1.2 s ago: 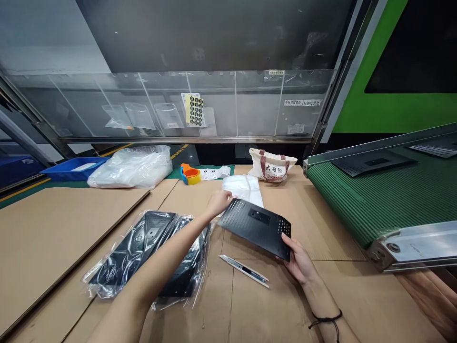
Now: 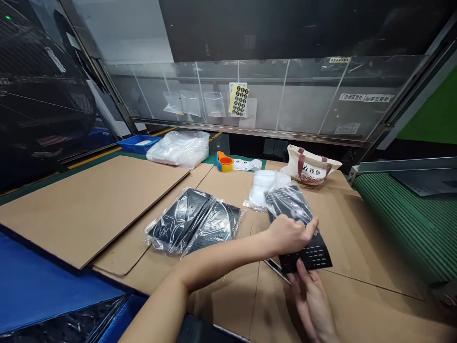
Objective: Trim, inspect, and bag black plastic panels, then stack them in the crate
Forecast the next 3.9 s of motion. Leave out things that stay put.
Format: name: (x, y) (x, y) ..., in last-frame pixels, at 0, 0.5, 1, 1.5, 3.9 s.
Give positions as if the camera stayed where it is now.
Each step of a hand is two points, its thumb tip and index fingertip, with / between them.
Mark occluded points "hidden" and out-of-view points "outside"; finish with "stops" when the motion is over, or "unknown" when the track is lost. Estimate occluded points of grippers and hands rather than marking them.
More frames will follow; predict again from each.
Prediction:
black perforated plastic panel: (298, 230) (292, 225) (284, 227) (213, 229) (213, 236)
black perforated plastic panel: (427, 182) (427, 182) (427, 182) (427, 182) (296, 215)
clear plastic bag: (288, 208) (290, 218) (286, 229) (213, 231) (212, 238)
left hand: (312, 231)/(315, 218) (299, 250)/(308, 234) (274, 270)/(285, 240) (204, 262)/(205, 290) (231, 271)/(249, 262)
right hand: (299, 258)/(300, 256) (283, 260)/(282, 246) (279, 258)/(275, 252) (210, 251)/(208, 232) (317, 249)/(314, 242)

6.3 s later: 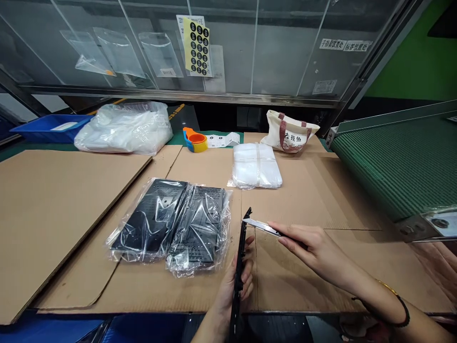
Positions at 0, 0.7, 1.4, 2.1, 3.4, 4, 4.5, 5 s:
black perforated plastic panel: (239, 269) (239, 269) (240, 268) (255, 216) (280, 210) stops
silver utility knife: (271, 230) (271, 230) (275, 252) hidden (281, 238) stops
left hand: (237, 251)/(251, 238) (237, 251)/(251, 239) (237, 252)/(251, 239) (244, 223)/(234, 203) (239, 215)/(250, 222) (238, 209)/(249, 220) (238, 208)/(243, 215) (241, 207)/(242, 202)
right hand: (283, 238)/(266, 224) (283, 238)/(266, 223) (285, 252)/(267, 235) unknown

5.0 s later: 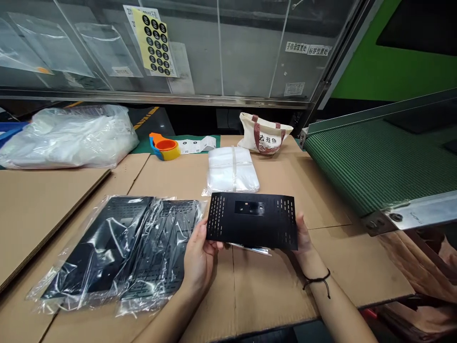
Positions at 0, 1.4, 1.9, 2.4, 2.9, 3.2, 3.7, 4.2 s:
black perforated plastic panel: (252, 220) (249, 223) (250, 223) (248, 224) (248, 223) (248, 222) (241, 222) (240, 227)
left hand: (210, 224)/(214, 217) (198, 237)/(196, 208) (199, 235)/(198, 208) (200, 234)/(197, 208) (201, 235)/(198, 208) (210, 238)/(199, 208) (207, 239)/(194, 206) (192, 227)/(195, 207)
right hand: (299, 211)/(273, 211) (274, 220)/(282, 200) (274, 223)/(285, 202) (269, 224)/(281, 202) (270, 220)/(278, 201) (270, 221)/(283, 200) (265, 226)/(283, 201) (268, 224)/(260, 222)

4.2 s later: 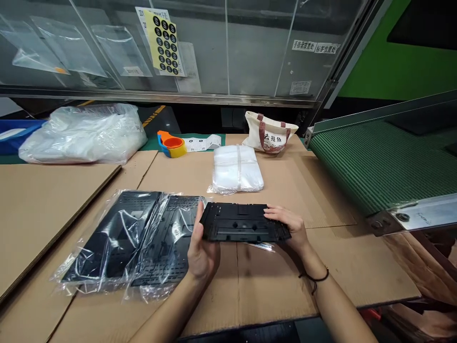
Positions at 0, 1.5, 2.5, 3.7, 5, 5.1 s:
black perforated plastic panel: (244, 222) (285, 184) (262, 191) (263, 202) (266, 243) (258, 247)
clear plastic bag: (237, 170) (236, 170) (234, 170) (233, 164) (230, 201) (235, 206)
left hand: (199, 221)/(201, 202) (221, 181)/(224, 185) (234, 176)/(229, 177) (224, 176)/(213, 182) (244, 203)/(246, 202) (245, 209)/(250, 206)
right hand: (271, 220)/(264, 218) (291, 202)/(284, 199) (272, 214)/(267, 210) (291, 217)/(279, 213) (277, 271)/(273, 263) (269, 275)/(267, 269)

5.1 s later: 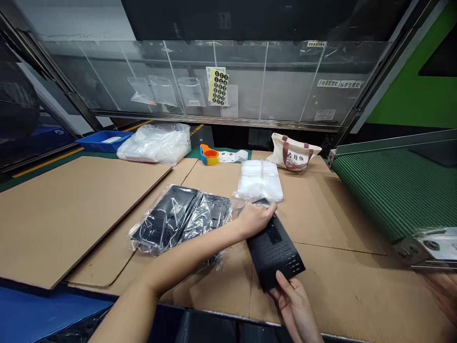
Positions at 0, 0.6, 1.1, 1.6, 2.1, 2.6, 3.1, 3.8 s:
black perforated plastic panel: (273, 245) (270, 225) (267, 223) (240, 205) (231, 212) (193, 231) (183, 238) (179, 245)
clear plastic bag: (256, 210) (268, 223) (265, 225) (246, 205) (246, 210) (208, 232) stops
left hand: (265, 212)/(269, 211) (285, 261)/(301, 252) (261, 254)/(266, 234) (238, 239)/(241, 224) (237, 255)/(238, 231) (180, 261)/(194, 243) (179, 273)/(190, 252) (212, 293)/(200, 269)
right hand: (281, 268)/(280, 268) (275, 254)/(272, 256) (278, 262)/(276, 245) (266, 294)/(272, 266) (240, 232)/(244, 224) (205, 221)/(214, 215) (222, 240)/(229, 224) (241, 257)/(239, 241)

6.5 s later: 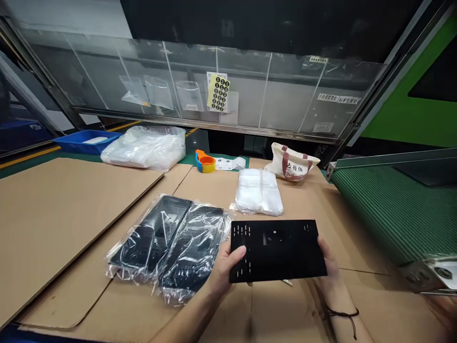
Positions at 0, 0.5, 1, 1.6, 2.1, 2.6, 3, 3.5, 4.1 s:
black perforated plastic panel: (277, 251) (285, 241) (286, 241) (279, 241) (276, 236) (271, 237) (278, 235) (279, 236) (275, 237)
left hand: (247, 247)/(251, 248) (250, 273)/(260, 247) (242, 270)/(261, 244) (241, 239)/(240, 246) (233, 235)/(231, 224) unknown
right hand: (319, 229)/(296, 234) (324, 232)/(311, 230) (335, 235)/(314, 230) (322, 236)/(307, 234) (327, 235)/(300, 230) (300, 238)/(299, 226) (306, 238)/(313, 222) (305, 237)/(316, 220) (306, 237)/(310, 223)

